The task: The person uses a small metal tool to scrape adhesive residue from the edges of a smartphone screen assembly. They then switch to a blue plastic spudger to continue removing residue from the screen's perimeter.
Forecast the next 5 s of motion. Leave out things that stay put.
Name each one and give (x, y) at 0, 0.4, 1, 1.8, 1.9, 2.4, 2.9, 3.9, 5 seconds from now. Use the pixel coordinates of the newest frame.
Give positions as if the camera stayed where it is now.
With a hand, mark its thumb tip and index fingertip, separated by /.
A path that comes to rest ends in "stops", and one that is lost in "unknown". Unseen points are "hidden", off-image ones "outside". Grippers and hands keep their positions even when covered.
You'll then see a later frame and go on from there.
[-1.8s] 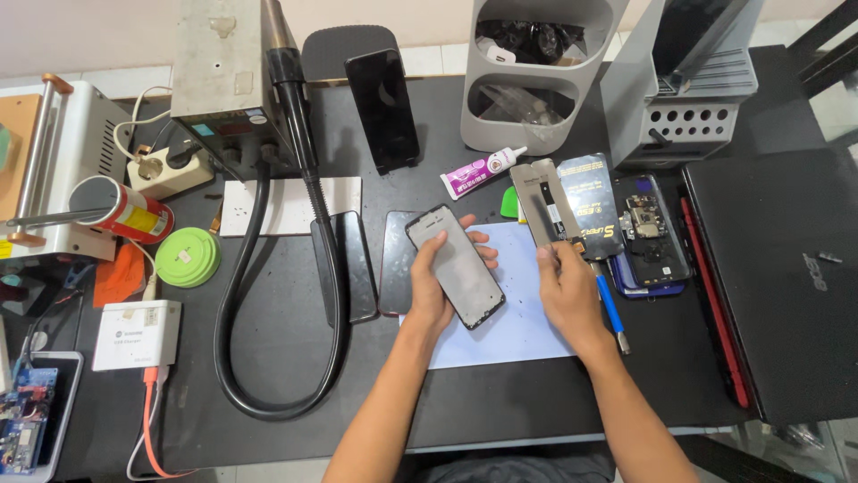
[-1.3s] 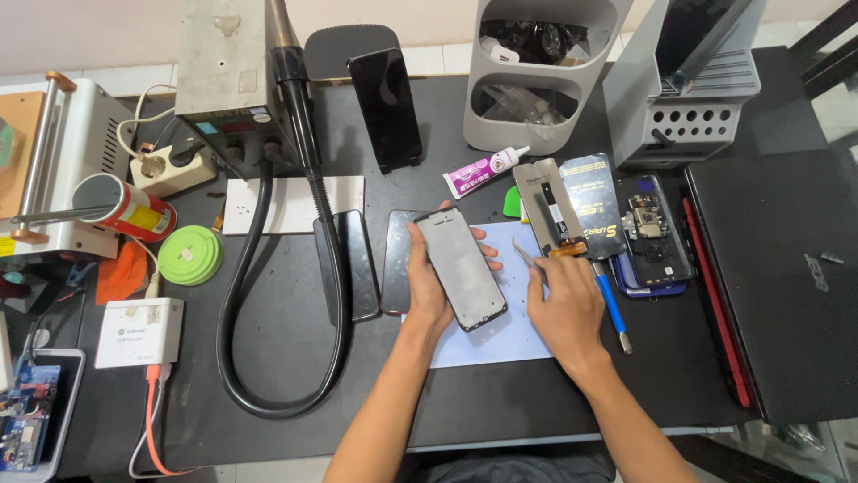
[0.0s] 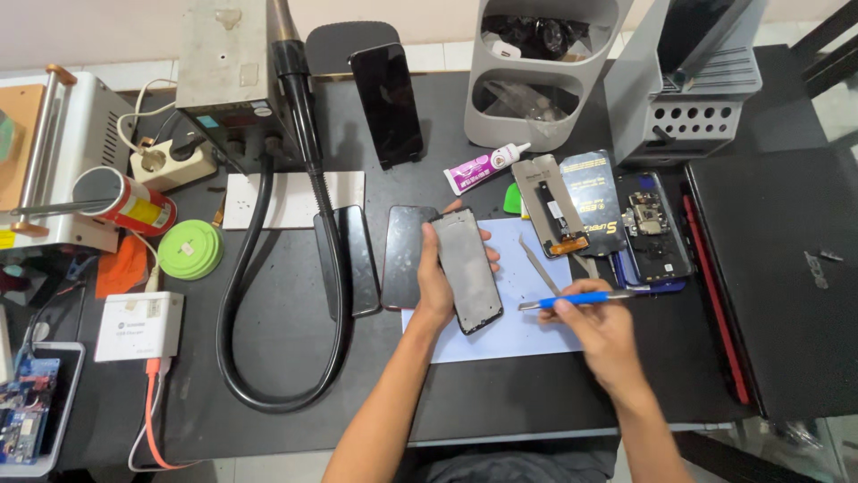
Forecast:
blue-handled scraper tool: (579, 299) (541, 296) (541, 290) (543, 307) (538, 312) (538, 310) (539, 290) (531, 245) (537, 236)
left hand: (421, 223)/(459, 200) (426, 224)/(463, 202) (426, 223)/(460, 202) (426, 222)/(461, 200) (425, 223)/(459, 199) (436, 221)/(468, 206) (441, 222)/(474, 209) stops
right hand: (563, 305)/(566, 296) (525, 302)/(532, 293) (520, 292)/(530, 298) (522, 309)/(532, 308) (516, 310)/(528, 307) (517, 310)/(528, 304) (518, 288)/(531, 290) (506, 245)/(517, 251) (521, 242)/(520, 225)

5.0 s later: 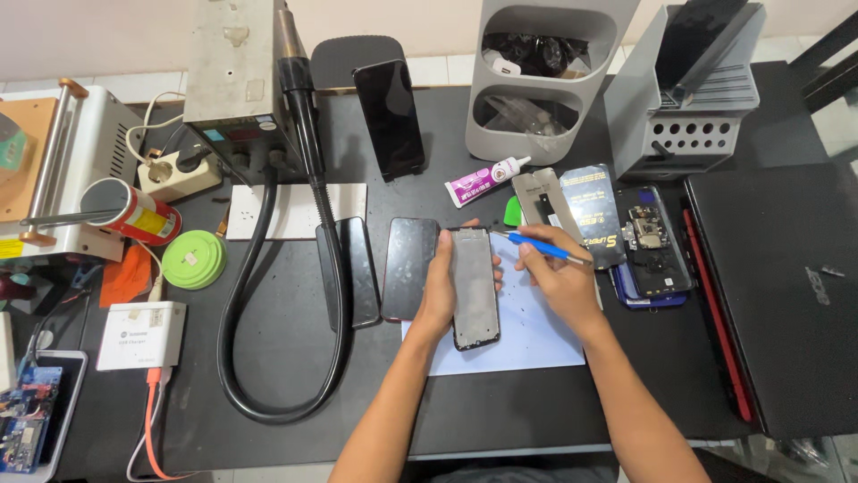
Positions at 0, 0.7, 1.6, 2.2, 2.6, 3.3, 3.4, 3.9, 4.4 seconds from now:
blue-handled scraper tool: (540, 246) (542, 263) (527, 277) (544, 260) (545, 261) (539, 256) (539, 256) (538, 258) (551, 258)
left hand: (442, 231)/(478, 223) (444, 231)/(479, 223) (441, 232)/(474, 220) (448, 231)/(482, 225) (447, 230)/(484, 226) (451, 230)/(490, 229) stops
right hand: (524, 252)/(522, 234) (519, 266)/(515, 261) (507, 275)/(518, 296) (516, 257)/(523, 273) (524, 253)/(527, 272) (518, 252)/(522, 241) (519, 252)/(523, 242) (519, 253)/(523, 247) (532, 247)/(537, 245)

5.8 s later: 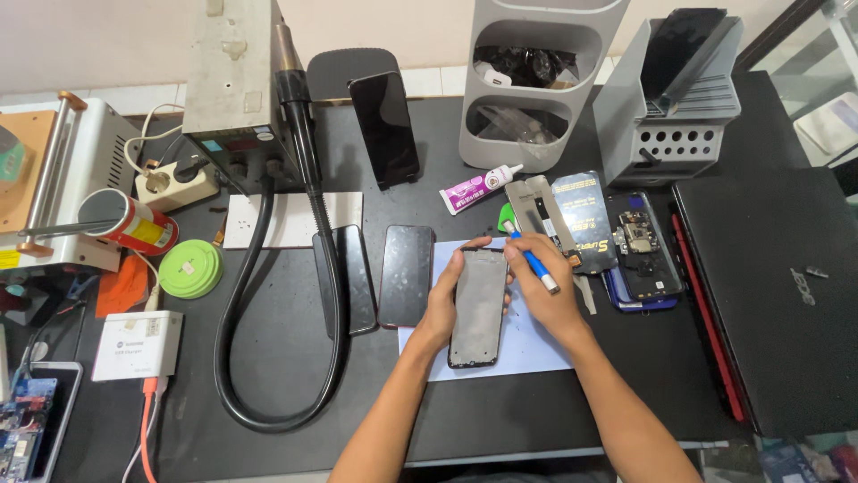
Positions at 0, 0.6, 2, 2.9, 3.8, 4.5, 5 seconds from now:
gray phone frame with black edges: (479, 307) (480, 310) (474, 311) (477, 312) (474, 311) (477, 325) (479, 321)
left hand: (455, 250)/(490, 242) (457, 253)/(491, 244) (454, 247)/(492, 252) (463, 250)/(500, 256) (458, 248)/(497, 253) (475, 262)/(510, 261) (471, 258)/(508, 258)
right hand: (510, 253)/(510, 249) (506, 258)/(508, 253) (512, 253)/(515, 247) (510, 258)/(511, 252) (506, 259)/(511, 251) (494, 265)/(498, 259) (504, 260)/(505, 252)

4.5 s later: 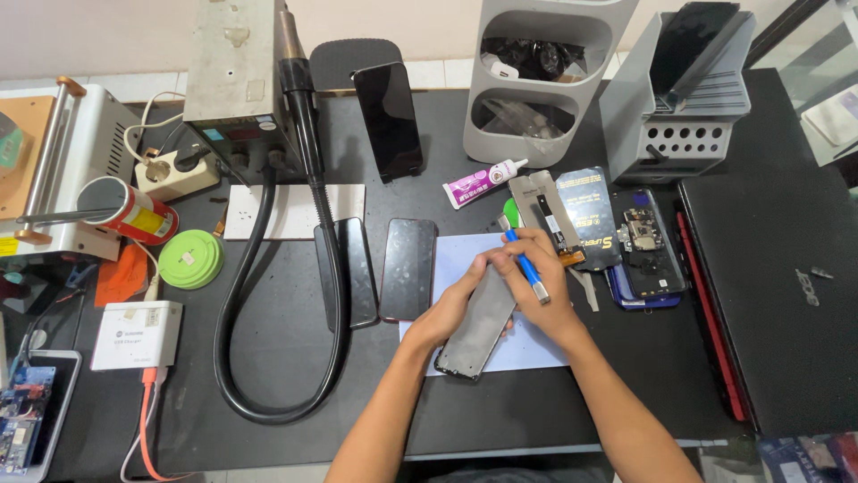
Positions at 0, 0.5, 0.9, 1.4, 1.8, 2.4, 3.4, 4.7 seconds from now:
gray phone frame with black edges: (479, 319) (481, 315) (480, 319) (482, 311) (479, 304) stops
blue-handled scraper tool: (526, 263) (531, 261) (523, 265) (543, 257) (504, 284) (502, 282) (517, 283) (533, 275)
left hand: (478, 256)/(513, 256) (474, 252)/(511, 253) (480, 257)/(513, 255) (468, 247)/(506, 248) (457, 246)/(497, 244) (455, 245)/(494, 243) (457, 246)/(495, 244) (440, 245)/(481, 234)
right hand: (497, 260)/(501, 254) (506, 255)/(508, 246) (501, 257)/(501, 249) (525, 244)/(521, 245) (488, 274)/(496, 258) (488, 274)/(495, 260) (496, 264)/(504, 261) (517, 256)/(520, 262)

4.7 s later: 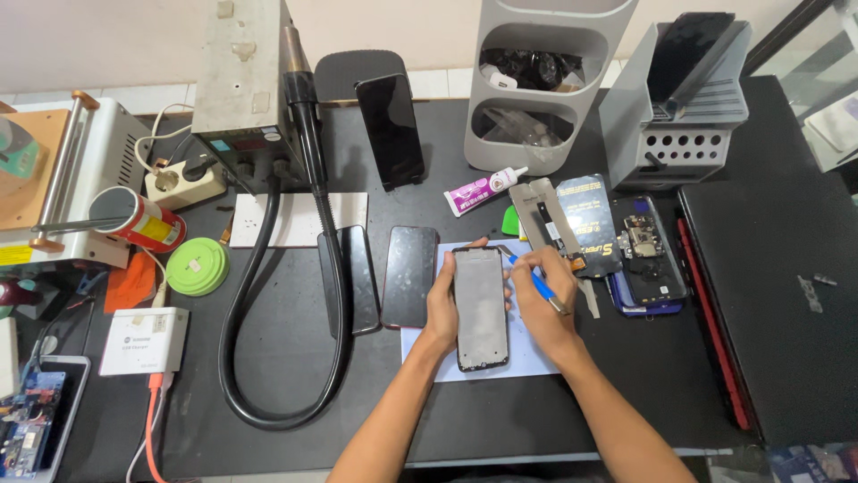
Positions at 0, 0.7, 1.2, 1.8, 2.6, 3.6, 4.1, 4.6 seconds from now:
blue-handled scraper tool: (536, 282) (537, 265) (534, 265) (533, 269) (544, 264) (552, 262) (526, 275) (527, 275)
left hand: (444, 252)/(485, 241) (453, 253)/(492, 240) (456, 255)/(495, 242) (455, 255)/(487, 239) (460, 251)/(499, 248) (457, 252)/(496, 246) (466, 257)/(501, 251) (466, 262)/(502, 252)
right hand: (520, 263)/(523, 268) (506, 262)/(515, 250) (516, 258)/(514, 254) (506, 265)/(513, 253) (524, 254)/(523, 256) (530, 251)/(531, 250) (508, 266)/(513, 257) (511, 267)/(517, 257)

